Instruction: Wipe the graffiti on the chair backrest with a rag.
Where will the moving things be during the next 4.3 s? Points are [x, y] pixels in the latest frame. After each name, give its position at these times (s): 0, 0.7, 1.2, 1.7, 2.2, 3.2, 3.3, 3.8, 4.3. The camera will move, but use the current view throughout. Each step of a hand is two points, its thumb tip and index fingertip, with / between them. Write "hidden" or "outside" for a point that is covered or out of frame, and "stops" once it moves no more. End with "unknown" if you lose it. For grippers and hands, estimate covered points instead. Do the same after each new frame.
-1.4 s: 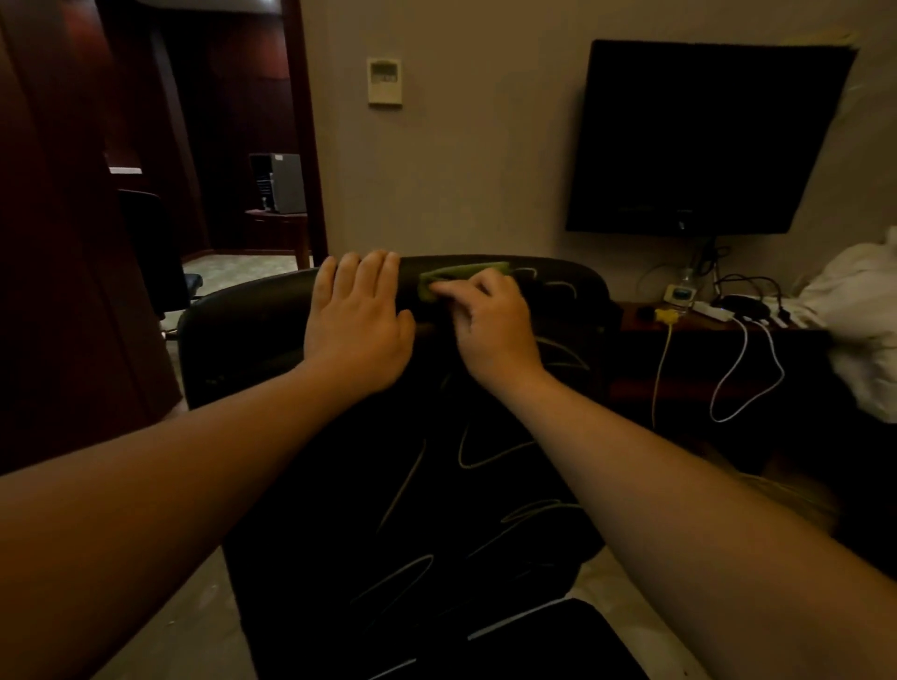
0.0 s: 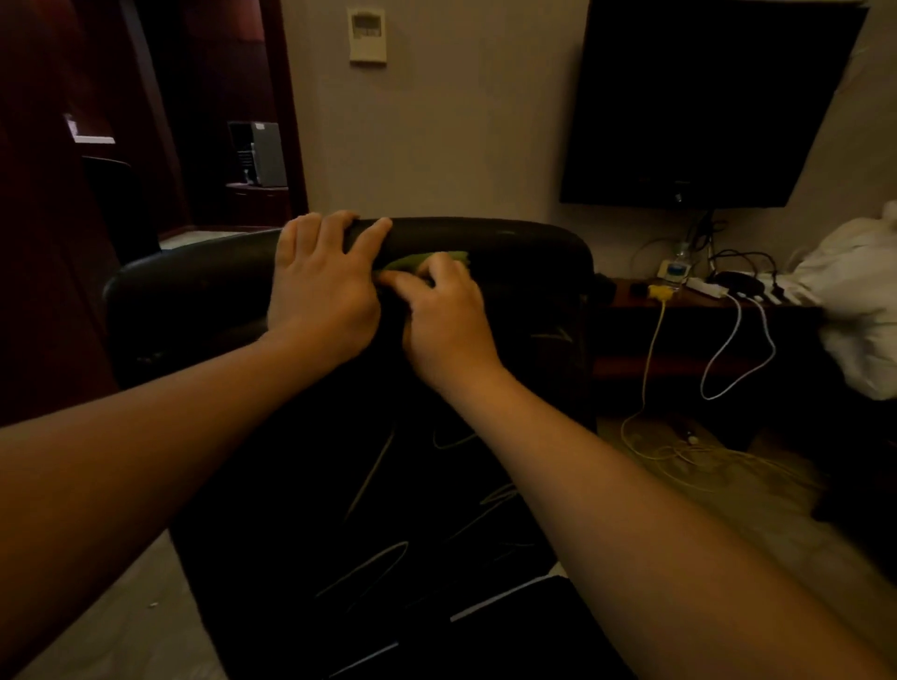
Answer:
green rag: [426, 262] [565, 280] [451, 236] [545, 298] [367, 443] [465, 311] [429, 351] [385, 469] [380, 613]
left hand: [372, 284]/[378, 217] [382, 269]/[384, 216] [376, 279]/[376, 219] [385, 269]/[376, 218] [394, 268]/[386, 218] [355, 364]/[361, 304] [338, 387]/[346, 322] [327, 450]/[348, 378] [343, 471]/[349, 400]
right hand: [390, 300]/[379, 280] [579, 307]/[564, 274] [441, 267]/[425, 256] [535, 318]/[520, 305] [362, 476]/[347, 463] [435, 334]/[430, 317] [398, 383]/[394, 370] [352, 525]/[356, 515] [376, 653]/[355, 636]

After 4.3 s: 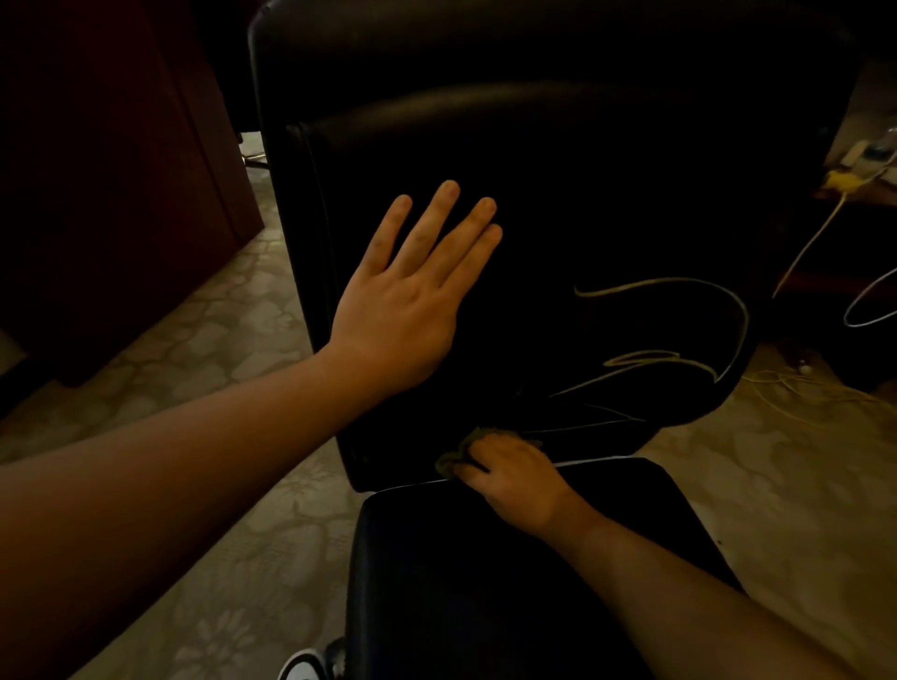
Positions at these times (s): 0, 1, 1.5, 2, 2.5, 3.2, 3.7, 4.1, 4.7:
green rag: [476, 444] [821, 235] outside [776, 340] [714, 437] [575, 418] [667, 354] [707, 381] [687, 398]
left hand: [481, 293]/[489, 221] [554, 283]/[570, 202] [628, 317]/[660, 248] [625, 317]/[660, 250] [627, 317]/[659, 248] [574, 345]/[604, 289] [579, 345]/[610, 290] [588, 347]/[617, 291] [587, 348]/[618, 290]
right hand: [471, 474]/[452, 458] [774, 267]/[777, 244] [852, 254]/[853, 230] [726, 366]/[735, 372] [676, 445]/[679, 442] [552, 441]/[551, 431] [634, 373]/[630, 365] [676, 389]/[675, 387] [660, 410]/[659, 403]

